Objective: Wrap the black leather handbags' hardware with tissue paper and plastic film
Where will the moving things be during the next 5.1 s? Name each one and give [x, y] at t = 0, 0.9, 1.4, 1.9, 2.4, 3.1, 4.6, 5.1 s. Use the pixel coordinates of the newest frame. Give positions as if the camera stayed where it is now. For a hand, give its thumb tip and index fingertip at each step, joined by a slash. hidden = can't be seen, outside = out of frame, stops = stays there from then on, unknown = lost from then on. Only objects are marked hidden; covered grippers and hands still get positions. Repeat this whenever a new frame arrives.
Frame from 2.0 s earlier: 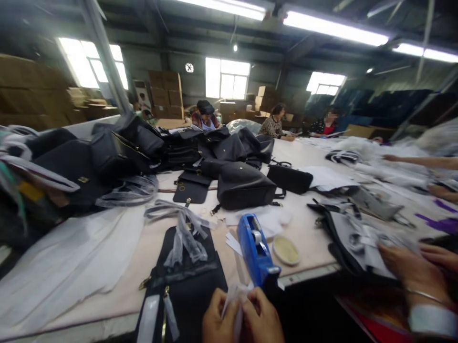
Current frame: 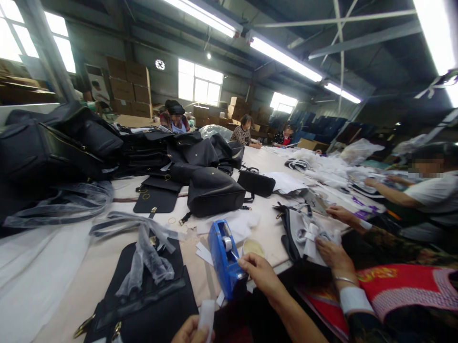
strip of clear tape: [235, 257] [247, 280] [248, 285] [235, 289] [220, 293] hidden hidden hidden
right hand: [239, 259]/[243, 268] [248, 279]/[252, 291] [248, 285]/[252, 294] [220, 317]/[214, 327] [220, 310]/[216, 290] [214, 313]/[216, 303] [314, 247]/[305, 237] [314, 252]/[308, 250]

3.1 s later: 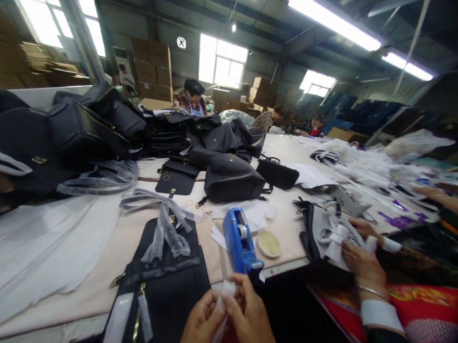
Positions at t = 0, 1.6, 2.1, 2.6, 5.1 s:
small piece of white tissue paper: [225, 301] [221, 300] [221, 306] [221, 310] hidden
right hand: [228, 295]/[230, 285] [346, 251]/[336, 239] [344, 256]/[336, 253] [337, 258]/[331, 250] [265, 268]/[267, 279]

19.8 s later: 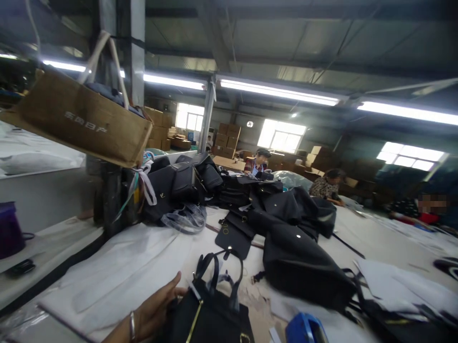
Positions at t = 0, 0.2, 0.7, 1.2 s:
black leather backpack with gold zipper: [211, 316] [215, 308] [217, 294] [219, 277]
left hand: [185, 271]/[192, 299] [195, 272]/[189, 299] [203, 274]/[204, 276] [210, 244]/[211, 240]

